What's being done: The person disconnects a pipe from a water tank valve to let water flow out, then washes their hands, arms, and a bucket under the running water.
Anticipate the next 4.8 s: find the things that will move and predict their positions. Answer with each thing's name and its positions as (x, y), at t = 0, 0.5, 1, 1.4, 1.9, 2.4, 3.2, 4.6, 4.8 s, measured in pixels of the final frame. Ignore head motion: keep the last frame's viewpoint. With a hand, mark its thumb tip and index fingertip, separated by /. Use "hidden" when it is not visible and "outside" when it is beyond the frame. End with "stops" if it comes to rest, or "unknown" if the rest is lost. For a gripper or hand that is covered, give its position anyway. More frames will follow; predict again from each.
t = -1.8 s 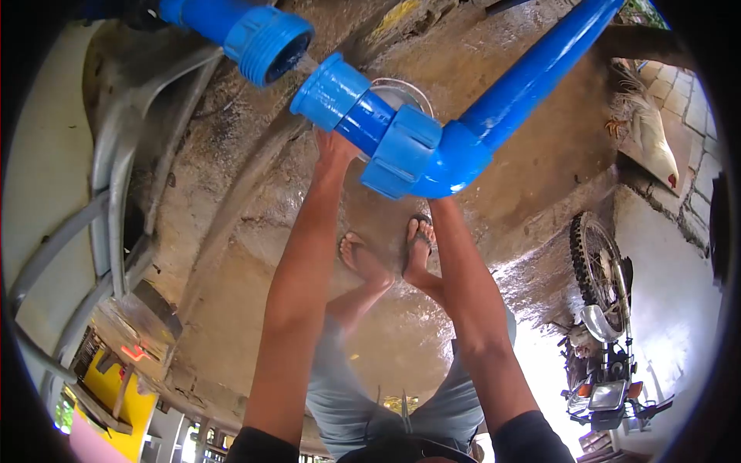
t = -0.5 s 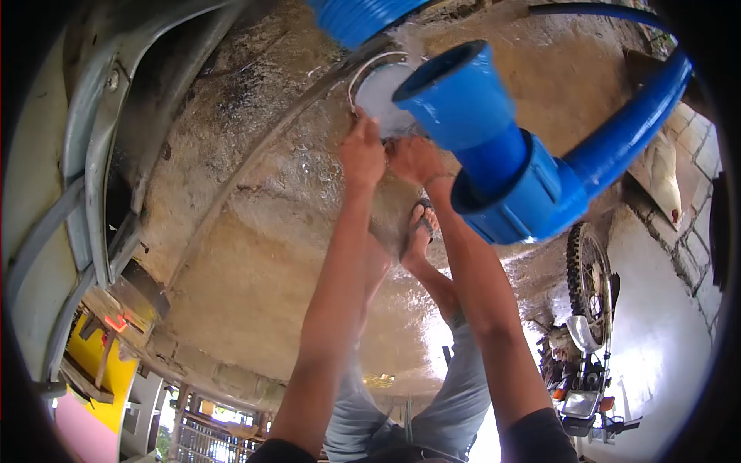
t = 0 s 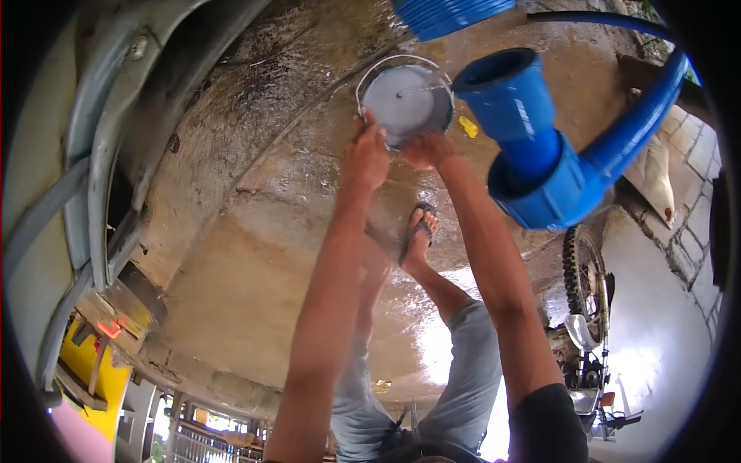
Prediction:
green and yellow plastic bucket: (405, 104) (418, 144) (418, 144) (418, 144) (418, 144) (419, 99) (681, 254) hidden hidden
left hand: (377, 129)/(374, 124) (405, 45)/(424, 56) (415, 28)/(464, 37) (400, 54)/(417, 47) unknown
right hand: (404, 144)/(409, 140) (415, 48)/(415, 56) (430, 96)/(436, 84) (465, 84)/(485, 58) (492, 186)/(506, 161) (411, 150)/(410, 136) (628, 283)/(625, 278) unknown

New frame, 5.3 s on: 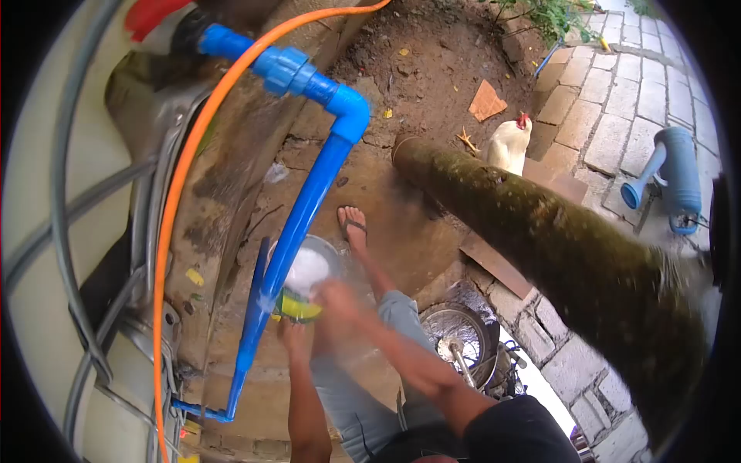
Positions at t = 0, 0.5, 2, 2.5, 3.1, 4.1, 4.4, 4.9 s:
green and yellow plastic bucket: (303, 278) (380, 86) (259, 393) (229, 361) stops
dark blue valve handle: hidden hidden (163, 408) (163, 408) (163, 408) (160, 405) (157, 402) (153, 395)
left hand: (288, 316)/(291, 310) (423, 103)/(389, 86) (277, 404)/(274, 396) (300, 389)/(303, 381) (250, 401)/(257, 398) (230, 408)/(232, 397) (214, 422)/(210, 410) (204, 419)/(202, 408)
right hand: (313, 298)/(314, 293) (401, 42)/(406, 65) (265, 402)/(269, 398) (246, 370)/(247, 366) (182, 435)/(173, 435) (171, 418)/(162, 412) (170, 414)/(161, 408) (168, 409)/(161, 399)

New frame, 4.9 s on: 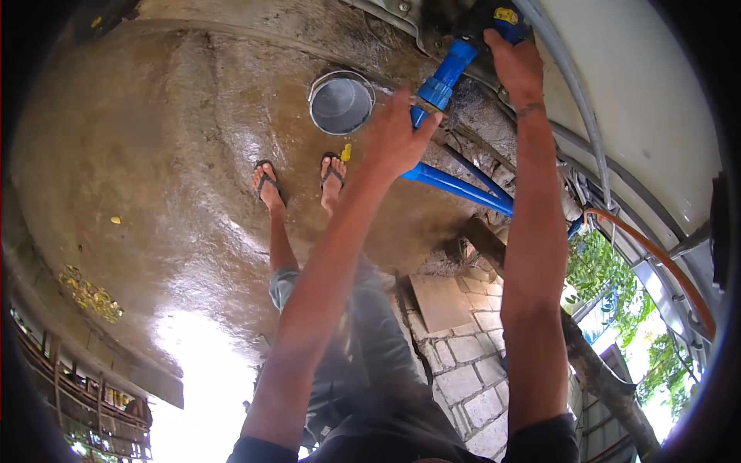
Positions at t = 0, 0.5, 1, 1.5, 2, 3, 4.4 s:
green and yellow plastic bucket: (342, 104) (342, 104) (340, 103) (352, 114) (363, 121) (375, 122) (360, 109)
dark blue valve handle: (508, 24) (506, 23) (524, 27) (521, 25) (495, 28) (503, 39) hidden
left hand: (437, 116)/(401, 86) (444, 115)/(416, 93) (323, 116)/(308, 111) (339, 132)/(312, 115) (369, 142)/(334, 108) (376, 148)/(340, 112) (332, 124)/(326, 95)
right hand: (483, 31)/(506, 45) (487, 28)/(512, 45) (495, 24)/(507, 38) (490, 25)/(496, 53) (484, 18)/(507, 15) (491, 18)/(518, 27) (331, 122)/(328, 116)

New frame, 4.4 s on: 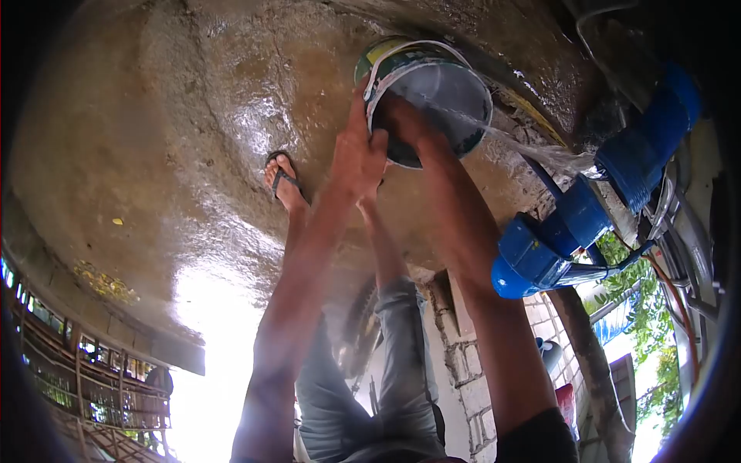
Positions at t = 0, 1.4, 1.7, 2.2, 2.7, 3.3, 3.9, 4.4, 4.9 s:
green and yellow plastic bucket: (424, 104) (437, 122) (439, 139) (431, 121) (427, 128) (425, 129) (427, 125) (430, 132) (428, 138)
left hand: (375, 131)/(363, 78) (383, 149)/(365, 86) (386, 168)/(378, 110) (382, 159)/(364, 98) (376, 166)/(365, 104) (378, 154)/(366, 96) (376, 150)/(361, 91) (378, 152)/(367, 92) (378, 162)/(367, 102)
right hand: (370, 112)/(365, 102) (407, 106)/(412, 87) (386, 118)/(387, 100) (414, 103)/(419, 93) (413, 96)/(416, 82) (383, 135)/(382, 121) (384, 136)/(383, 125) (391, 101)/(394, 87) (400, 97)/(402, 89)

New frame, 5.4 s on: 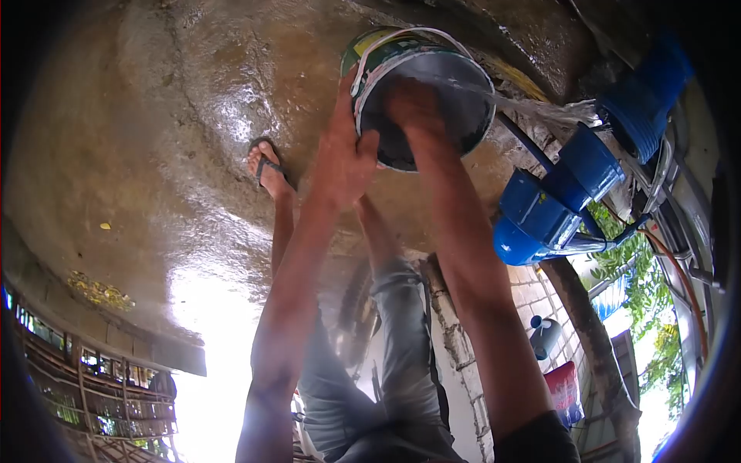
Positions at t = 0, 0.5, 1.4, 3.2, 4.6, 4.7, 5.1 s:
green and yellow plastic bucket: (419, 100) (420, 92) (408, 80) (438, 176) (453, 172) (431, 129) (382, 65)
left hand: (367, 134)/(353, 70) (373, 123)/(358, 60) (371, 113)/(346, 62) (365, 190)/(363, 178) (399, 198)/(376, 174) (366, 178)/(350, 153) (337, 103)/(315, 80)
right hand: (388, 97)/(394, 93) (378, 92)/(382, 72) (429, 42)/(411, 40) (505, 192)/(492, 184) (435, 215)/(450, 210) (398, 184)/(419, 175) (351, 122)/(374, 122)

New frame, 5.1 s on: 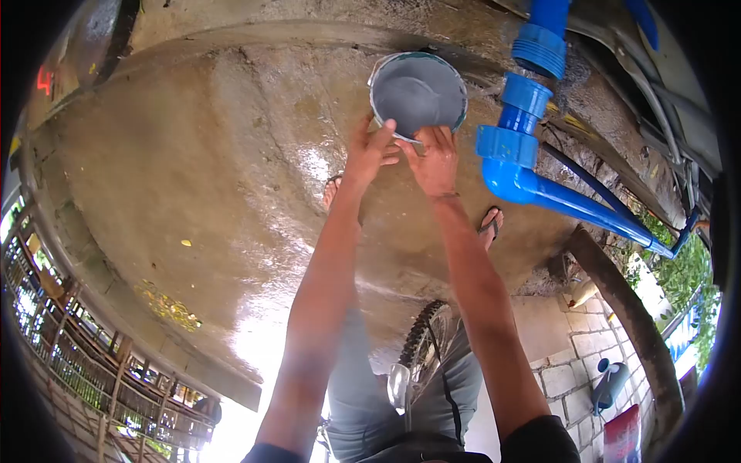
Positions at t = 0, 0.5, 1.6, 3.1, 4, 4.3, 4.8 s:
green and yellow plastic bucket: (418, 98) (425, 107) (434, 105) (461, 127) (455, 106) (465, 117) (467, 128)
left hand: (389, 128)/(374, 115) (416, 107)/(409, 98) (400, 122)/(390, 108) (427, 152)/(416, 124) (434, 135)/(419, 122) (443, 157)/(427, 138) (446, 170)/(427, 155)
right hand: (402, 143)/(419, 142) (482, 82)/(467, 82) (423, 140)/(418, 136) (433, 120)/(437, 114) (522, 189)/(521, 163) (697, 182)/(696, 146) unknown

